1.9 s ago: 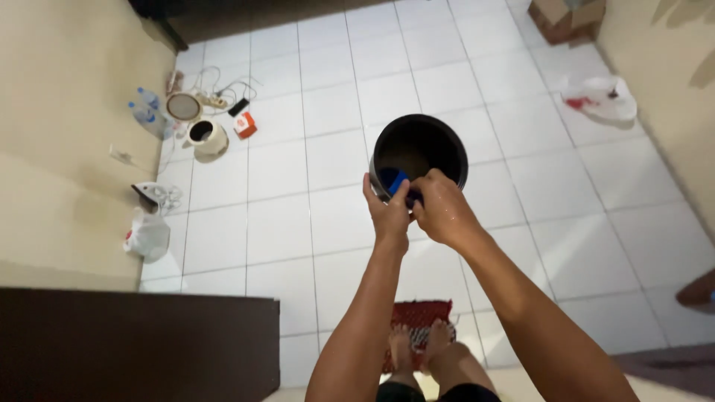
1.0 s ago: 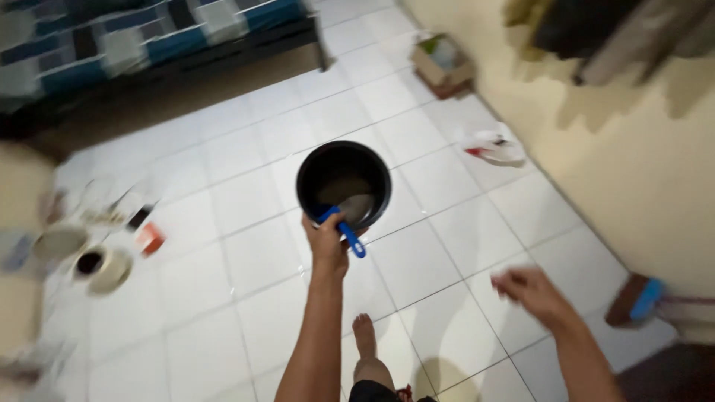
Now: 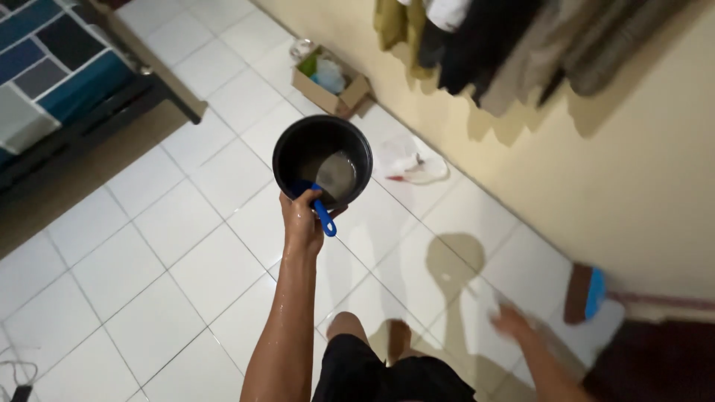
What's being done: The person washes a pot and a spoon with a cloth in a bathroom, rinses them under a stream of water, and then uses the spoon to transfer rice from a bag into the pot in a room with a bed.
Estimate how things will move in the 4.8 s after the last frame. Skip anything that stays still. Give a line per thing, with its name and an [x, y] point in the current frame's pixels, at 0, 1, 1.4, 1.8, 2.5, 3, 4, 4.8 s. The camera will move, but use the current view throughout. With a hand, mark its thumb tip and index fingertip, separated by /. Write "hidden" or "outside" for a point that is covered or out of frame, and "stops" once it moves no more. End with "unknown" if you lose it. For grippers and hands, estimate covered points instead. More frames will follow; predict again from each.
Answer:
black rice cooker pot: [323, 163] outside outside outside outside outside outside [314, 24]
blue plastic rice spoon: [318, 208] outside outside outside outside outside outside [291, 25]
left hand: [318, 191]/[303, 174] outside outside outside outside outside outside [282, 35]/[285, 33]
right hand: [484, 291]/[492, 278] [332, 7]/[334, 12] outside outside outside outside outside [313, 28]/[317, 30]

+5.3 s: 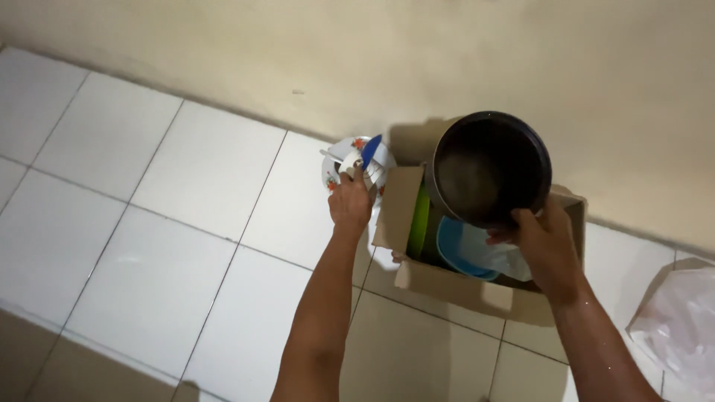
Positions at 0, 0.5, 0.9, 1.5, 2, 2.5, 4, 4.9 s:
black rice cooker pot: [489, 171] [510, 198] [492, 211] [450, 217] [395, 211] [384, 256] [382, 249] [363, 247]
blue plastic rice spoon: [368, 156] [372, 173] [370, 192] stops
crumpled clear plastic bag: [497, 252] [497, 252] [497, 252] [497, 252] [497, 252] [521, 230] [518, 222] [528, 239]
light blue plastic bowl: [465, 247] [465, 247] [465, 247] [465, 247] [465, 247] [465, 247] [485, 226] [502, 247]
left hand: [360, 192]/[357, 164] [357, 198]/[358, 181] [356, 220]/[349, 210] [361, 226]/[345, 210] [372, 235]/[379, 217] [362, 286]/[349, 248] [362, 274]/[347, 241] [340, 275]/[326, 239]
right hand: [516, 202]/[505, 193] [536, 234]/[527, 228] [518, 248]/[513, 239] [477, 248]/[483, 229] [457, 251]/[449, 238] [541, 263]/[549, 241] [522, 248]/[525, 250] [539, 252]/[557, 257]

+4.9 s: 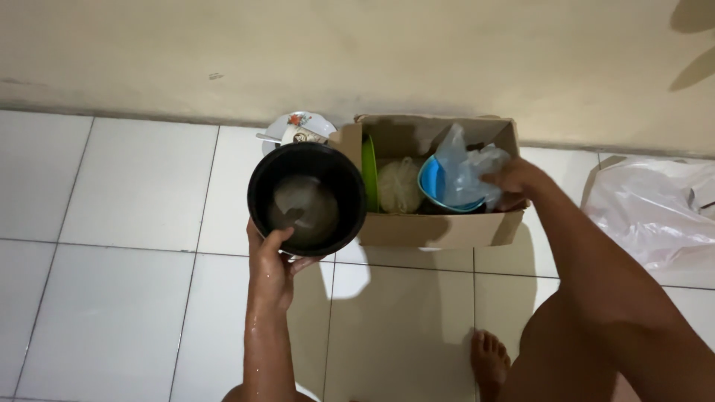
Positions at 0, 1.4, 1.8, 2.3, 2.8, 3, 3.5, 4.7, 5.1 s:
black rice cooker pot: [306, 199] [307, 227] [308, 217] [284, 269] [287, 284] [297, 280] [301, 275] [280, 287] [280, 287]
small plastic bag of rice: [399, 185] [401, 182] [434, 129] [371, 155] [312, 253] [305, 267] [329, 313] [332, 278] [336, 272]
left hand: [288, 229]/[269, 203] [298, 254]/[277, 236] [307, 247]/[282, 223] [297, 308]/[293, 291] [286, 313]/[278, 304] [292, 308]/[280, 296] [296, 306]/[285, 290] [319, 271]/[326, 257] [330, 254]/[330, 249]
right hand: [481, 179]/[499, 180] [403, 181]/[408, 171] [423, 127]/[428, 126] [368, 141]/[369, 142] [325, 231]/[331, 227] [324, 246]/[328, 241] [350, 280]/[356, 273] [339, 256]/[339, 247] [345, 263]/[344, 247]

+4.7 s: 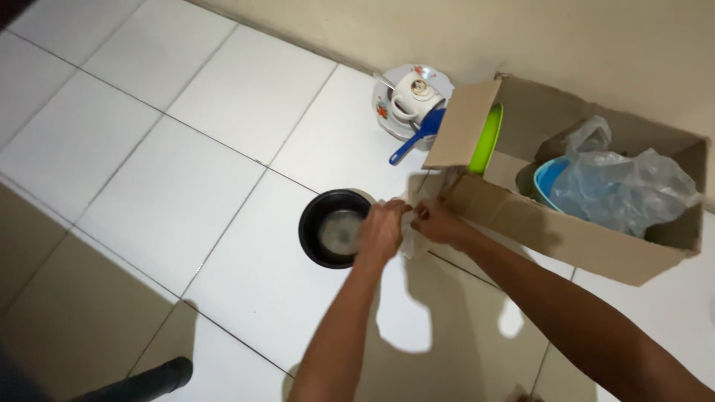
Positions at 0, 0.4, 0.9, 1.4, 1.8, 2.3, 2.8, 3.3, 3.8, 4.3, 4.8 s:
blue plastic rice spoon: [419, 134] [419, 134] [419, 134] [419, 134] [419, 134] [421, 135] [421, 139] [437, 161] [433, 141] [538, 95] [517, 112]
small plastic bag of rice: [408, 229] [413, 226] [410, 218] [412, 222] [411, 222] [415, 206] [413, 209] [433, 230] [416, 226] [419, 228] [423, 231]
left hand: [393, 218]/[408, 206] [409, 210]/[411, 206] [379, 194]/[380, 187] [399, 212]/[400, 206] [399, 192]/[395, 184] [411, 158]/[395, 141] [412, 159]/[409, 168] [430, 205]/[421, 205] [400, 218]/[385, 207] [411, 220]/[400, 195] [413, 224]/[411, 209]
right hand: [412, 224]/[416, 216] [418, 231]/[424, 213] [430, 234]/[427, 224] [427, 242]/[431, 232] [439, 255]/[437, 250] [441, 224]/[431, 210] [429, 217]/[426, 209] [430, 185]/[425, 188] [446, 185]/[446, 181] [516, 158]/[521, 154] [511, 171]/[514, 162]

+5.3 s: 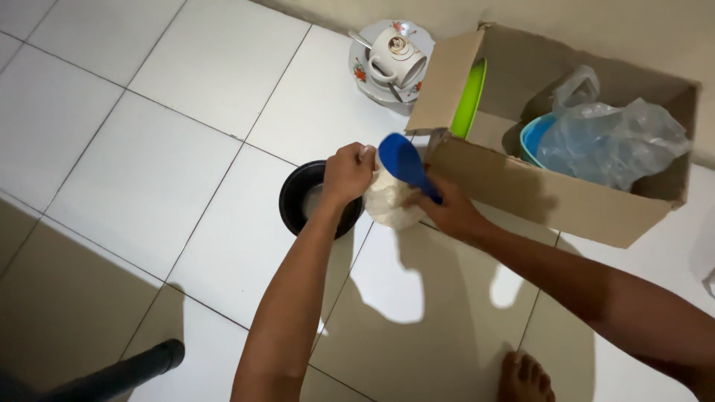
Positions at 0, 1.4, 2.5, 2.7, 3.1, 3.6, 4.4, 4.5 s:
blue plastic rice spoon: [409, 166] [373, 200] [374, 213] [379, 208] [390, 204] [402, 194] [406, 194] [408, 192]
small plastic bag of rice: [391, 194] [393, 186] [392, 179] [396, 178] [402, 182] [389, 194] stops
left hand: [373, 149]/[372, 162] [368, 159]/[390, 162] [367, 162]/[366, 167] [373, 159]/[376, 159] [377, 158]/[386, 152] [334, 173]/[318, 148] [291, 232]/[299, 224] [289, 228]/[288, 222]
right hand: [411, 197]/[410, 193] [411, 202]/[397, 187] [414, 204]/[412, 203] [413, 212]/[417, 207] [416, 220]/[420, 203] [433, 207]/[429, 201] [424, 209]/[421, 200] [424, 211]/[423, 203]

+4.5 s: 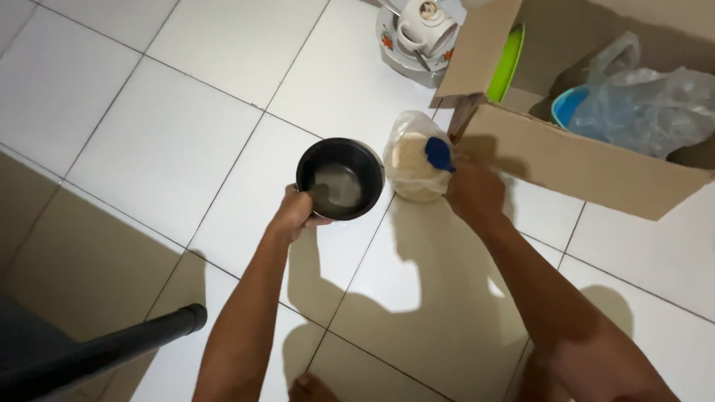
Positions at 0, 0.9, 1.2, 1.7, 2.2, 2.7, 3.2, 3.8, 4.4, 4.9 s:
black rice cooker pot: [340, 179] [343, 183] [340, 186] [358, 202] [370, 201] stops
blue plastic rice spoon: [441, 157] [432, 169] [433, 166] [437, 166] [437, 167] [439, 169] [408, 192] [377, 205] [438, 168] [440, 160]
left hand: [317, 194]/[314, 190] [319, 196]/[298, 185] [316, 204]/[300, 191] [334, 223]/[321, 208] [346, 223]/[336, 211] [348, 224]/[337, 210] stops
right hand: [455, 178]/[453, 171] [449, 182]/[446, 176] [451, 181]/[447, 175] [457, 183]/[452, 175] [460, 185]/[454, 177] [463, 187]/[457, 179] [435, 205]/[430, 197] [411, 222]/[399, 213] [467, 187]/[465, 178] [451, 179]/[450, 172]

